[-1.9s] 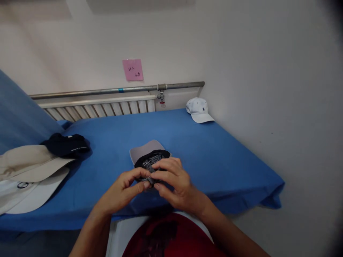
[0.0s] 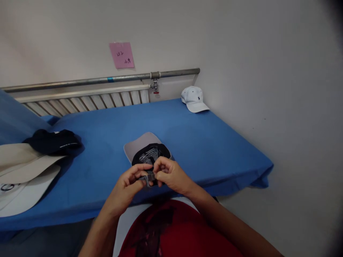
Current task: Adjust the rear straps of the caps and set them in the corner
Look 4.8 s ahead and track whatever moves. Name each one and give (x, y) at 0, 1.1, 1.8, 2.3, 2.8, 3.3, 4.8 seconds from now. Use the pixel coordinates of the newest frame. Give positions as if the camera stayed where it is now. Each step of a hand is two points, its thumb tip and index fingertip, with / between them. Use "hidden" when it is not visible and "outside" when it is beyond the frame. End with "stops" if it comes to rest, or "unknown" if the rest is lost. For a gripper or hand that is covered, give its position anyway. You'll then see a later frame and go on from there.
left hand: (148, 178)/(152, 167) (147, 177)/(149, 167) (147, 177)/(150, 169) (146, 176)/(149, 167) (150, 181)/(148, 174) (152, 180)/(152, 175) (148, 177)/(148, 176)
right hand: (156, 176)/(155, 172) (155, 180)/(155, 181) (152, 179)/(151, 179) (154, 178)/(154, 179) (156, 170)/(158, 167) (157, 169)/(159, 166) (153, 179)/(154, 180)

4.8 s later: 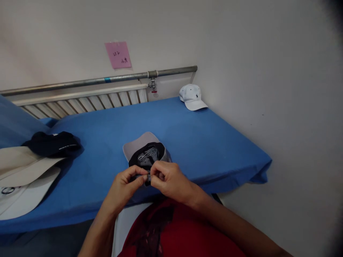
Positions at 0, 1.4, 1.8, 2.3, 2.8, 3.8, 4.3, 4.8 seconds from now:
left hand: (147, 176)/(148, 175) (148, 176)/(144, 172) (146, 173)/(143, 172) (145, 175)/(145, 179) (138, 178)/(136, 182) (145, 174)/(143, 175) (145, 175)/(142, 178) (139, 181)/(134, 183)
right hand: (153, 177)/(153, 179) (150, 183)/(144, 177) (150, 180)/(146, 174) (150, 180)/(144, 177) (150, 180)/(144, 176) (150, 177)/(146, 172) (150, 177)/(146, 173) (150, 180)/(145, 176)

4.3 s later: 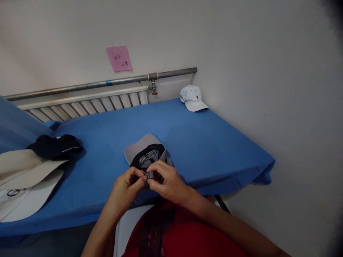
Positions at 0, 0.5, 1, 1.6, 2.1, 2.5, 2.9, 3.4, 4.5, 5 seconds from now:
left hand: (146, 177)/(143, 180) (141, 182)/(136, 184) (141, 175)/(142, 177) (140, 182)/(140, 177) (142, 182)/(137, 180) (142, 183)/(137, 182) (142, 183)/(135, 186) (142, 183)/(134, 188) (145, 185)/(144, 181) (141, 182)/(140, 179)
right hand: (151, 179)/(147, 175) (151, 182)/(147, 178) (157, 175)/(145, 171) (151, 177)/(147, 181) (152, 173)/(149, 178) (153, 172)/(150, 177) (149, 183)/(143, 179) (148, 187)/(142, 181) (152, 180)/(146, 178) (154, 174)/(150, 176)

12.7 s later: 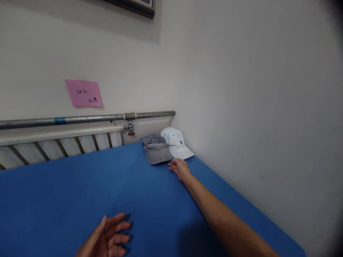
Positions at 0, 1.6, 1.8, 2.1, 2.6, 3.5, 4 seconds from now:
dark navy baseball cap: hidden (137, 213) (134, 211) (125, 224) (112, 248) outside outside
left hand: (108, 215)/(126, 216) (74, 235)/(76, 234) (72, 233)/(73, 231) (57, 248)/(59, 231) outside (120, 248)/(118, 242) outside/(107, 236)
right hand: (173, 156)/(172, 157) (155, 186)/(152, 191) (155, 184)/(150, 190) (147, 192)/(143, 193) unknown

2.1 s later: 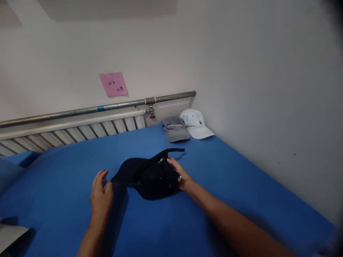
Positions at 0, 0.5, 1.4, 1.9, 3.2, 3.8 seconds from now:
dark navy baseball cap: (152, 176) (144, 181) (147, 199) (143, 197) stops
left hand: (114, 180)/(113, 173) (159, 194)/(162, 193) (149, 184)/(148, 182) (135, 189)/(141, 179) (136, 187)/(136, 183) (136, 187)/(136, 182)

